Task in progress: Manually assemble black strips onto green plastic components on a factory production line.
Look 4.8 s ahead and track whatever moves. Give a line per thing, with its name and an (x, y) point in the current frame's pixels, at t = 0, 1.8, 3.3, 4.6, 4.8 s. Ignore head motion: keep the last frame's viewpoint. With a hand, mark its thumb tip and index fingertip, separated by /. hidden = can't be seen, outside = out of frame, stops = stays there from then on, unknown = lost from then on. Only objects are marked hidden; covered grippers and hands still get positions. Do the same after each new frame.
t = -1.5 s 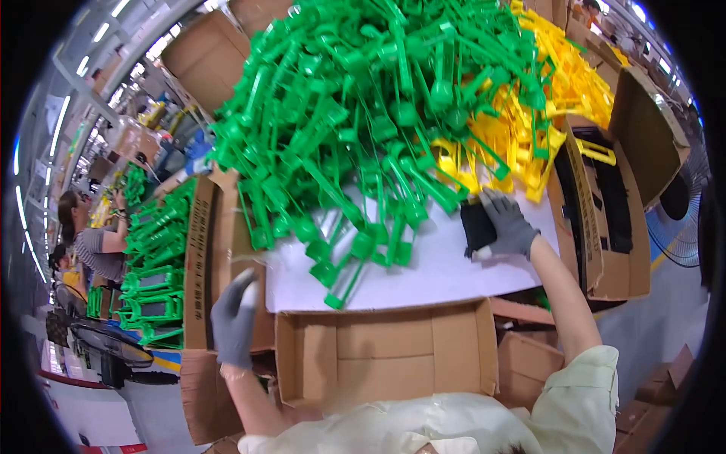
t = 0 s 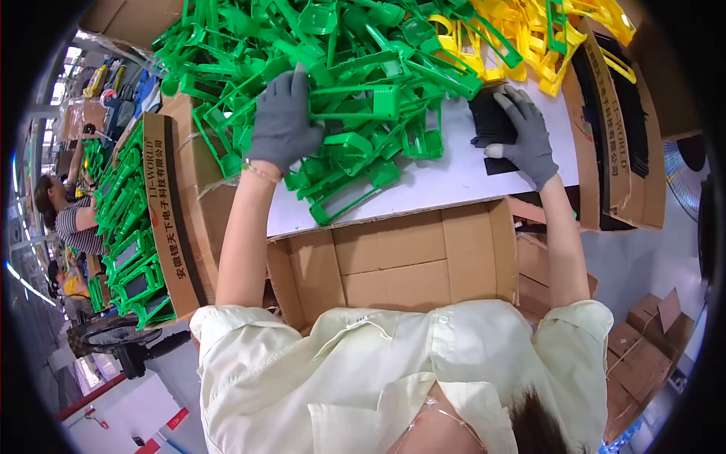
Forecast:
green plastic frame: (349, 102) (418, 251) (426, 252) (430, 246) (424, 255)
black strip: hidden (496, 156) (498, 158) (440, 256) (444, 252)
left hand: (317, 115)/(304, 69) (391, 250)/(398, 245) (384, 249)/(392, 242) (400, 248)/(406, 240) (403, 254)/(410, 246)
right hand: (488, 150)/(501, 95) (508, 176)/(512, 123) (518, 165)/(511, 148) (453, 254)/(454, 247) (455, 250)/(457, 244)

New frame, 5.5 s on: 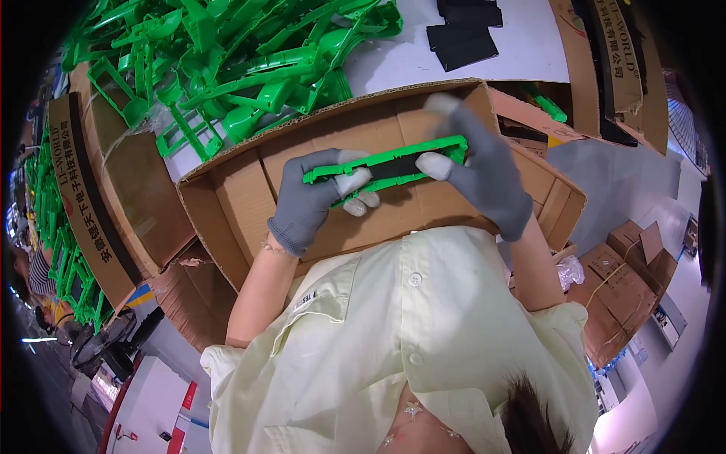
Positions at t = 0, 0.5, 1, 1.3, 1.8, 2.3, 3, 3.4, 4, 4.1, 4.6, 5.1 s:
green plastic frame: (386, 166) (390, 159) (461, 162) (459, 194) stops
green plastic frame: hidden hidden hidden hidden (240, 86) (177, 112) (386, 133) (396, 170) (396, 167) (408, 167) stops
black strip: (397, 168) (396, 159) (461, 157) (460, 165) stops
black strip: hidden hidden hidden hidden (473, 52) (467, 89) (408, 126) (404, 170) (401, 170) (413, 170) stops
black strip: hidden hidden hidden hidden hidden hidden hidden hidden (453, 38) (452, 40) (449, 33) (473, 31)
left hand: (362, 172)/(368, 159) (368, 158)/(372, 150) (448, 119)/(439, 105) (311, 82)/(296, 59) (231, 52)/(207, 47) (207, 94)/(222, 71) (345, 137)/(357, 116) (353, 171)/(359, 149) (370, 154)/(364, 145) (389, 148)/(369, 139) (124, 39)/(127, 56) (95, 89)/(107, 80)
right hand: (429, 142)/(445, 121) (476, 118)/(478, 93) (476, 60)/(463, 39) (466, 46)/(464, 36) (492, 55)/(494, 40) (497, 83)/(485, 65) (429, 119)/(431, 112) (438, 152)/(450, 138) (459, 65)/(459, 36) (450, 51)/(446, 26) (449, 33)/(452, 19) (505, 31)/(504, 16)

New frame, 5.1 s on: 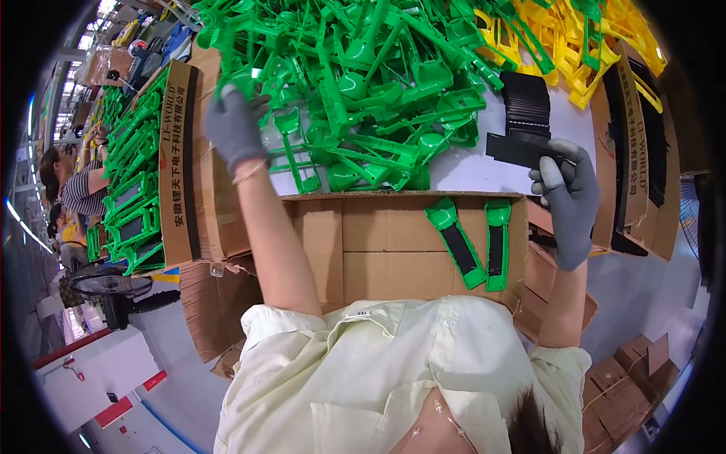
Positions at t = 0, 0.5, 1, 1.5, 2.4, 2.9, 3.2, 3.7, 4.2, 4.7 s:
green plastic frame: (236, 70) (420, 167) (443, 214) (451, 218) (450, 232) (425, 252) (418, 247) (425, 246) stops
green plastic frame: hidden hidden hidden hidden hidden hidden hidden hidden (220, 66) (460, 234)
black strip: (524, 153) (461, 205) (461, 214) (469, 220) (459, 236) (434, 252) (421, 251) (428, 249) stops
black strip: hidden (515, 155) (515, 155) (515, 155) (515, 155) (515, 155) (511, 152) (511, 146) (534, 155) (484, 159)
left hand: (231, 85)/(240, 83) (379, 192)/(386, 175) (405, 213)/(414, 194) (410, 213)/(420, 197) (424, 237)/(428, 219) (400, 246)/(402, 235) (400, 236)/(383, 218) (235, 106)/(217, 97) (216, 86)/(203, 89) (445, 230)/(444, 211)
right hand: (545, 159)/(548, 145) (495, 206)/(491, 188) (490, 212)/(483, 198) (499, 225)/(492, 211) (489, 234)/(509, 212) (461, 261)/(463, 244) (509, 166)/(503, 142) (505, 154)/(503, 144) (552, 152)/(549, 136) (522, 165)/(517, 144)

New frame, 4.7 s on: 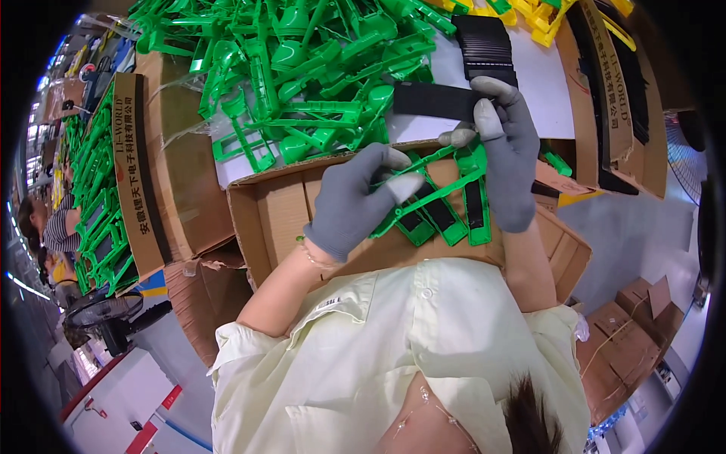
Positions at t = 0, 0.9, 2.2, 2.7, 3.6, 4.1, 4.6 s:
green plastic frame: (425, 187) (416, 171) (370, 213) (358, 220) (364, 223) stops
green plastic frame: hidden hidden hidden hidden (153, 79) (391, 166) (413, 178)
black strip: (440, 102) (437, 172) (373, 215) (366, 223) stops
black strip: hidden hidden hidden (489, 85) (503, 119) (424, 173) (430, 177)
left hand: (411, 186)/(406, 166) (377, 177)/(387, 159) (337, 218)/(340, 205) (335, 190)/(312, 190) (149, 79)/(141, 66) (351, 171)/(359, 150) (378, 188)/(385, 167)
right hand: (484, 103)/(476, 82) (470, 170)/(472, 149) (444, 182)/(453, 165) (495, 96)/(491, 77) (516, 113)/(517, 103) (452, 170)/(445, 150) (452, 175)/(448, 161)

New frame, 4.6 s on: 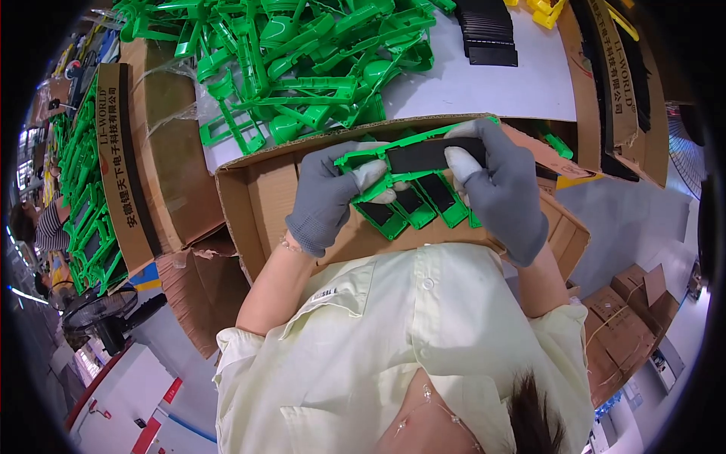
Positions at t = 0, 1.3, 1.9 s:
green plastic frame: (415, 155) (335, 208) (340, 204)
black strip: (433, 154) (341, 212) (345, 207)
black strip: hidden (493, 58) (499, 72)
left hand: (379, 164)/(386, 142) (316, 199)/(292, 179) (227, 93)/(221, 56)
right hand: (458, 152)/(454, 138) (498, 70)/(492, 47) (498, 68)/(505, 60)

